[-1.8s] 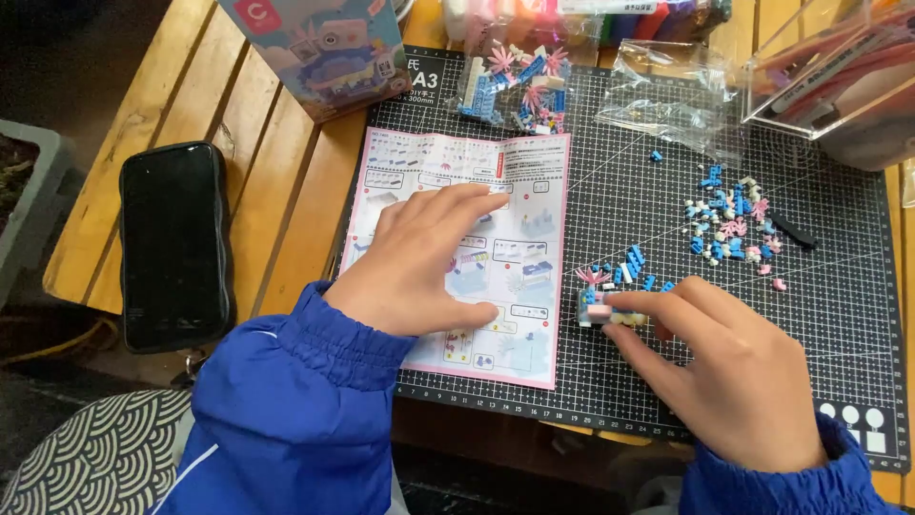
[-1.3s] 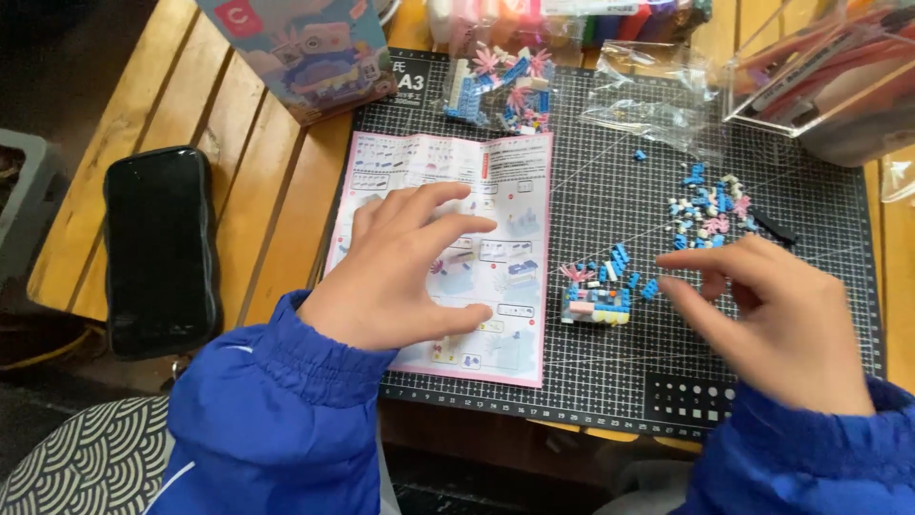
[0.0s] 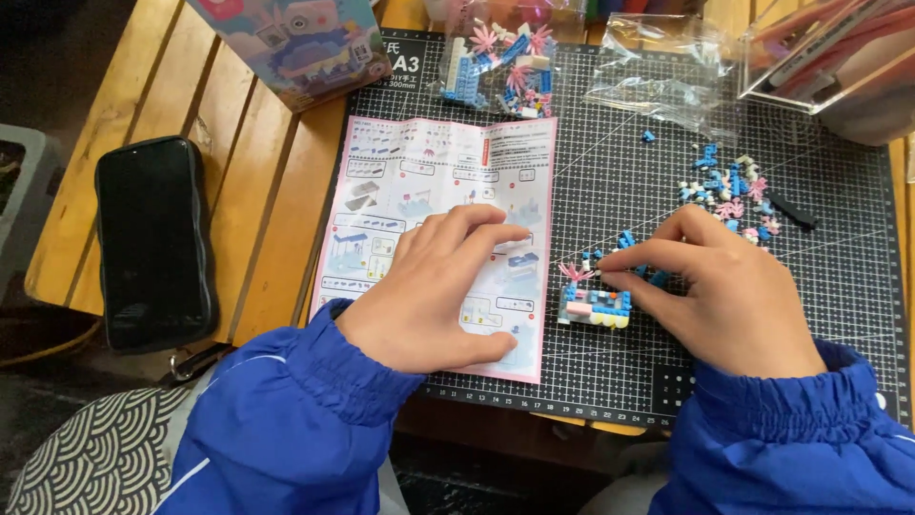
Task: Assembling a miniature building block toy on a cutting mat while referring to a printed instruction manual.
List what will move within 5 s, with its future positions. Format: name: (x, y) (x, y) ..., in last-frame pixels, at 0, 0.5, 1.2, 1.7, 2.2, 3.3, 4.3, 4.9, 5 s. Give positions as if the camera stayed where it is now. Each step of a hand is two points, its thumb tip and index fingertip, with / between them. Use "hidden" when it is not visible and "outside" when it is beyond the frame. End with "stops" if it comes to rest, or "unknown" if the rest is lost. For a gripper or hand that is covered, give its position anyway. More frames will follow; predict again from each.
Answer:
partly built block model with pink leaf: (595, 305) (595, 305) (595, 305) (595, 305) (589, 305) (631, 309) (630, 312) (602, 290) (597, 291)
tiny white brick: hidden (633, 258) (698, 274) (640, 317) stops
left hand: (508, 344)/(525, 236) (510, 333)/(529, 232) (542, 305)/(566, 235) (542, 299)/(577, 241) (539, 303)/(571, 280) (608, 327)/(621, 283) (597, 326)/(621, 288) (579, 305)/(588, 248) (573, 304)/(582, 254)
right hand: (618, 286)/(606, 262) (640, 264)/(644, 257) (704, 273)/(715, 273) (652, 319)/(660, 298) (567, 303)/(588, 301) (653, 312)/(649, 302) (672, 311)/(645, 293) (652, 334)/(647, 310) (651, 334)/(643, 313)

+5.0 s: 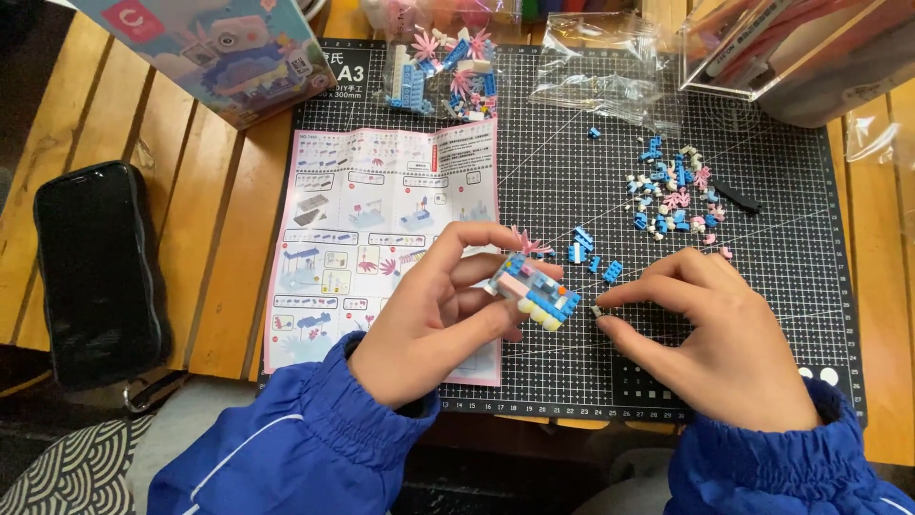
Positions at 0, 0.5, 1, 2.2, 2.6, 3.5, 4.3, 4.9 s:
partly built block model with pink leaf: (535, 289) (554, 299) (580, 306) (371, 183) (365, 188) (435, 230) (456, 245) (465, 253)
left hand: (517, 302)/(523, 252) (557, 325)/(548, 271) (565, 332)/(559, 304) (383, 228)/(330, 174) (377, 221)/(333, 173) (428, 263)/(409, 211) (424, 258)/(434, 222) (423, 244)/(441, 237)
right hand: (606, 325)/(598, 304) (578, 317)/(589, 294) (601, 332)/(615, 307) (611, 292)/(613, 273) (625, 322)/(615, 301) (611, 332)/(604, 306) (612, 331)/(604, 306) (598, 333)/(590, 311)

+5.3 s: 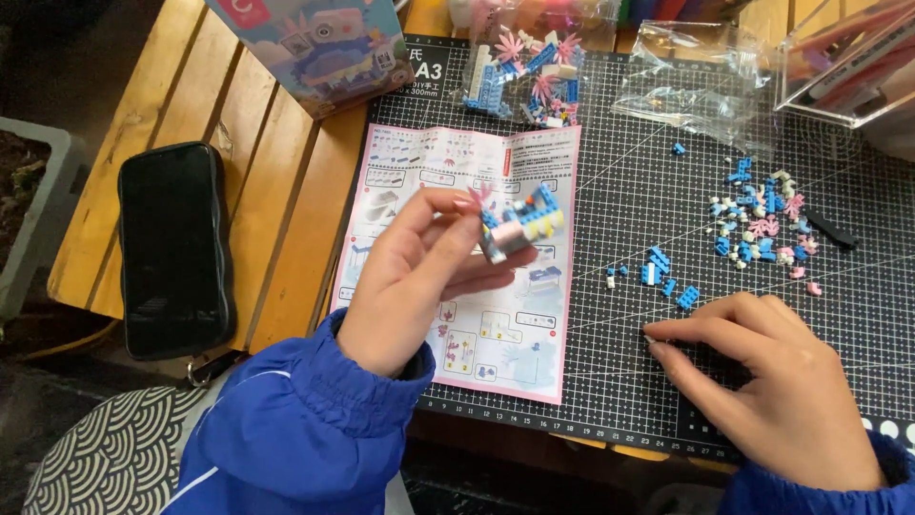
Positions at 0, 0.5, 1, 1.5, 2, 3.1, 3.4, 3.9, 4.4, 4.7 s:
partly built block model with pink leaf: (519, 222) (486, 192) (488, 190) (490, 190) (489, 192) (484, 187) (485, 190) (488, 192) (482, 193) (480, 193)
tiny white brick: (648, 336) (644, 336) (647, 336) (649, 338) (652, 338) (666, 327) stops
left hand: (475, 225)/(475, 220) (440, 200)/(440, 194) stops
right hand: (662, 361)/(652, 333) (663, 355)/(647, 334) (663, 354)/(651, 335) (665, 351)/(657, 342) (667, 352)/(660, 344) (670, 354)/(678, 355) (671, 350)/(686, 354) (628, 342)/(637, 348) (551, 323)/(556, 308) (556, 317)/(552, 310)

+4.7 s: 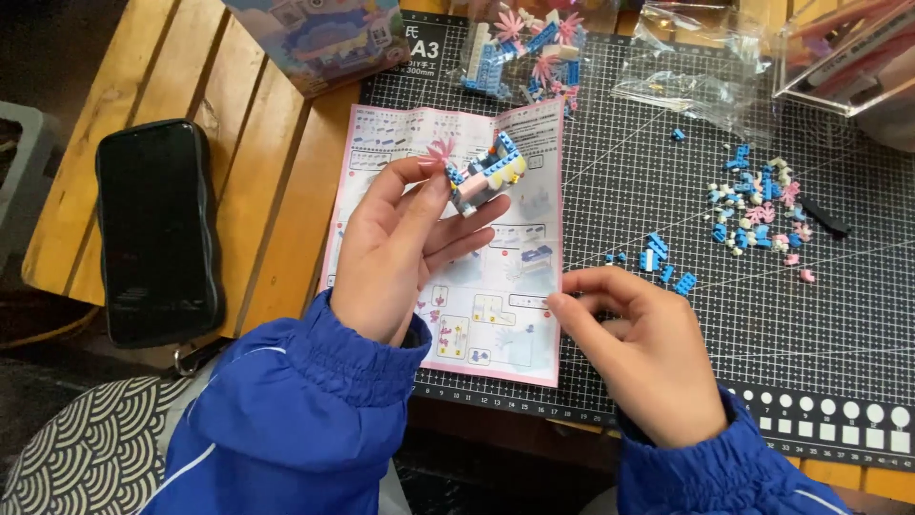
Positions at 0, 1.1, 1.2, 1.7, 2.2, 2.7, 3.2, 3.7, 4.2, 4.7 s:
partly built block model with pink leaf: (485, 173) (430, 152) (431, 152) (438, 155) (533, 159) (619, 207) (672, 160) stops
pink-bordered instruction sheet: (448, 243) (497, 221) (497, 221) (492, 226) (481, 246) stops
left hand: (442, 182)/(442, 176) (374, 164)/(385, 160) (378, 164)/(384, 164) (386, 167)/(389, 166) (486, 168)/(486, 164) (571, 193)/(576, 172) (566, 343)/(560, 283) (558, 345)/(572, 277) (558, 356)/(543, 265) (552, 333)/(518, 256)
right hand: (557, 301)/(553, 295) (605, 298)/(583, 285) (607, 298)/(585, 287) (601, 300)/(588, 287) (676, 261)/(690, 229) (616, 241)/(612, 187) (662, 186)/(671, 144) (658, 184)/(663, 149) (634, 269)/(623, 234) (574, 319)/(539, 266)

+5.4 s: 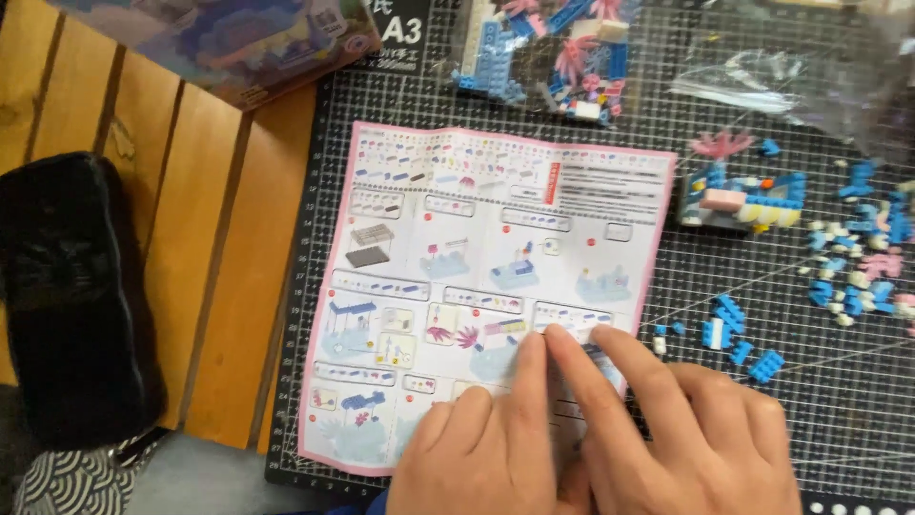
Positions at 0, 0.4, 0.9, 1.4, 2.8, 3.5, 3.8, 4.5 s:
pink-bordered instruction sheet: (489, 296) (489, 296) (458, 307) (403, 354) (475, 372) (550, 373) (548, 400) (558, 421)
left hand: (568, 413)/(527, 333) (466, 364)/(427, 284) (424, 350)/(289, 209) (298, 364)/(263, 205) (318, 474)/(330, 265) (347, 467)/(353, 240) (342, 493)/(338, 260) (341, 504)/(329, 263)
right hand: (571, 405)/(556, 332) (599, 403)/(569, 347) (616, 404)/(588, 363) (541, 461)/(580, 357) (620, 338)/(579, 366) (644, 491)/(625, 391) (641, 513)/(627, 426) outside/(650, 467)

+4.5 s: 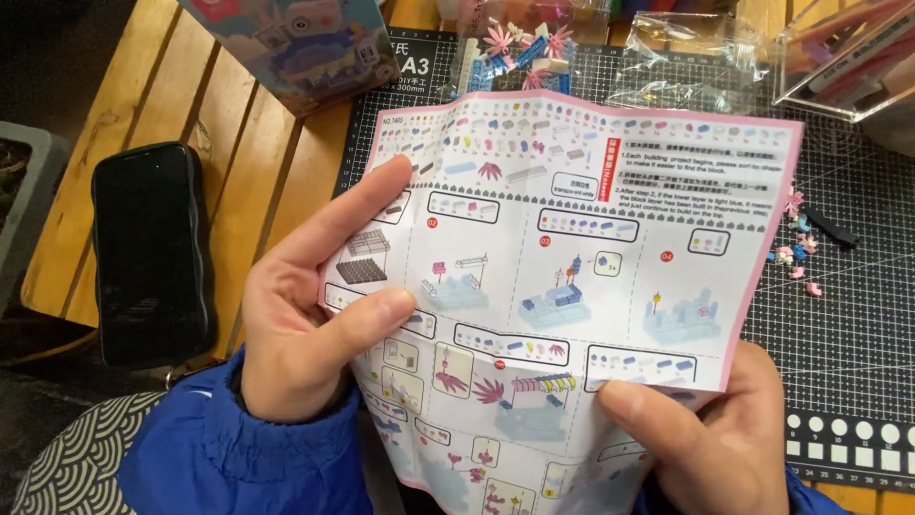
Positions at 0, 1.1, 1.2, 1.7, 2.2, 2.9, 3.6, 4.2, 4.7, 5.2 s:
pink-bordered instruction sheet: (540, 318) (556, 332) (559, 332) (558, 335) (557, 335) (550, 332) (411, 284) (432, 276) (474, 281) (474, 281)
left hand: (406, 295)/(395, 172) (425, 299)/(424, 185) (425, 301)/(424, 186) (427, 301)/(421, 184) (424, 301)/(423, 184) (427, 304)/(426, 188) (346, 253)/(331, 167) (368, 277)/(315, 147) (477, 105)/(425, 77) (461, 90)/(449, 93)
right hand: (618, 391)/(605, 343) (620, 412)/(663, 320) (619, 414)/(657, 325) (617, 417)/(659, 324) (616, 418)/(658, 321) (607, 411)/(638, 310) (543, 376)/(554, 375) (818, 249)/(808, 265) (828, 252)/(819, 262) (865, 271)/(845, 278)

